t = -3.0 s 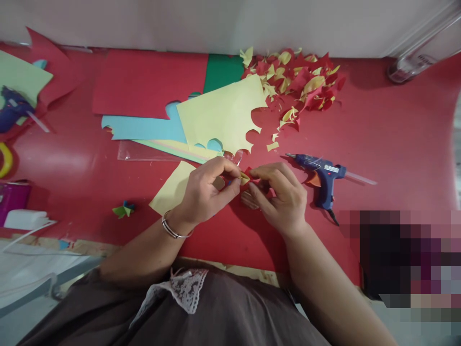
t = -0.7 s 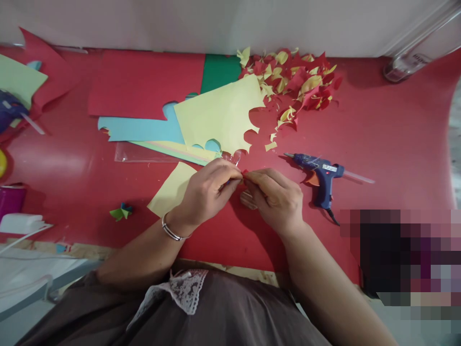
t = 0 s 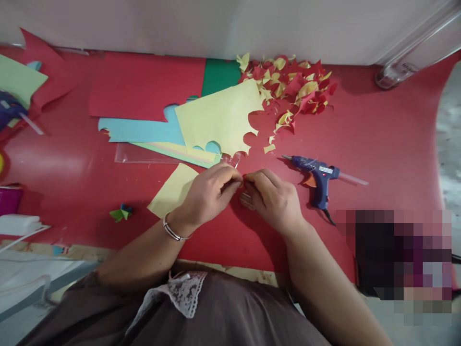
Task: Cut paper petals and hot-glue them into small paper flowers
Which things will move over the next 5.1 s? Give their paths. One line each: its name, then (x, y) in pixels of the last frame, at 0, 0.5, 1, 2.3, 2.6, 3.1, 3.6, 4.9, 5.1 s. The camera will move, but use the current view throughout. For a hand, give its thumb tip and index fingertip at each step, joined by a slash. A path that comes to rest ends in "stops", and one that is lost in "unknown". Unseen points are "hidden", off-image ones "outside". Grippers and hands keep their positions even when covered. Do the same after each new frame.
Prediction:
small red paper flower: (244, 178) (242, 179) (241, 175) (243, 176) (244, 177) (243, 177) (243, 177) (242, 171) (229, 159)
blue hot glue gun: (318, 173) (318, 173) (314, 172) (291, 173) (291, 173) (289, 173) (289, 173) (297, 170) (307, 167)
left hand: (237, 180)/(240, 186) (234, 183)/(237, 188) (233, 178)/(235, 181) (237, 178)/(238, 183) (237, 179)/(238, 184) (236, 179)/(238, 184) (236, 179)/(238, 184) (239, 175)/(234, 176) (230, 166)/(222, 167)
right hand: (251, 184)/(245, 184) (252, 186)/(243, 188) (308, 181)/(325, 180) (288, 190)/(300, 187) (288, 190)/(301, 188) (290, 191)/(300, 187) (290, 190)/(300, 187) (295, 188)/(309, 184) (304, 187)/(317, 182)

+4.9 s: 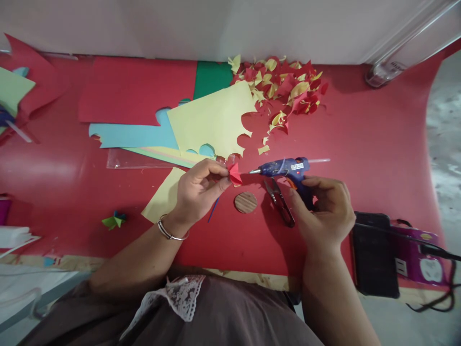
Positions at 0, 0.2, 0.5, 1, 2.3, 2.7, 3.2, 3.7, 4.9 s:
small red paper flower: (235, 174) (222, 163) (213, 161) (227, 169) (238, 179) (239, 179) (239, 178) (242, 180) (243, 181)
small yellow paper strip: hidden (237, 183) (237, 183) (235, 183) (243, 177) (244, 177) (243, 177) (244, 177) (247, 182)
blue hot glue gun: (291, 171) (301, 168) (311, 169) stops
left hand: (232, 179)/(228, 180) (223, 169)/(215, 171) (217, 165)/(207, 167) (223, 172)/(221, 174) (231, 181)/(234, 184) (232, 182)/(235, 184) (233, 181)/(236, 183) (233, 182)/(237, 184) (237, 184)/(241, 187)
right hand: (290, 190)/(303, 185) (299, 188)/(312, 182) (302, 184)/(318, 180) (243, 185)/(239, 184) (250, 185)/(242, 184) (250, 185)/(243, 184) (249, 187)/(245, 183) (250, 184)/(248, 179) (250, 184)/(250, 183)

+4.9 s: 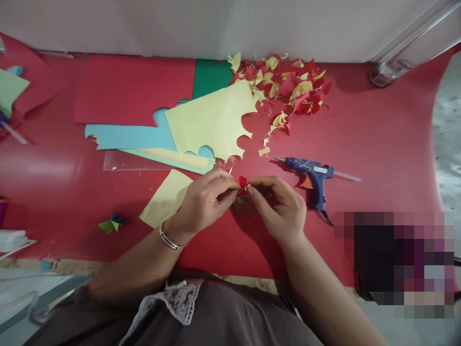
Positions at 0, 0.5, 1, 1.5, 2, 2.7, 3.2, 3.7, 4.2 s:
small red paper flower: (243, 185) (249, 172) hidden hidden hidden hidden hidden hidden hidden
small yellow paper strip: (247, 187) (252, 170) hidden hidden hidden hidden hidden hidden hidden
large red paper sheet: (135, 90) (135, 90) (135, 90) (135, 90) (135, 90) (135, 90) (132, 81) (136, 44) (245, 168)
left hand: (236, 188)/(241, 190) (241, 180)/(247, 179) (259, 114)/(277, 109) unknown
right hand: (251, 188)/(250, 187) (268, 187)/(264, 186) (266, 189)/(260, 191) (265, 188)/(260, 189) (253, 196)/(251, 197) (252, 194)/(250, 196) (254, 193)/(250, 195) (255, 192)/(251, 195) (262, 191)/(265, 184)

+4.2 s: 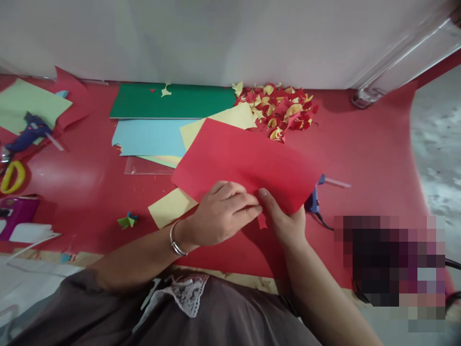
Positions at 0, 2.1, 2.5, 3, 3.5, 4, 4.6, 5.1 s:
large red paper sheet: (246, 168) (238, 159) (222, 171) (207, 153) (210, 162) (210, 169) (206, 168) (204, 171)
larger brown cardboard disc: (246, 207) (246, 207) (246, 207) (246, 207) (246, 207) (240, 205) (234, 201) (233, 194)
right hand: (261, 192)/(264, 187) (256, 188)/(262, 194) (252, 192)/(254, 205) (240, 203)/(243, 197) (244, 209)/(238, 198) (243, 212)/(229, 198) (239, 210)/(233, 193) (239, 201)/(244, 211)

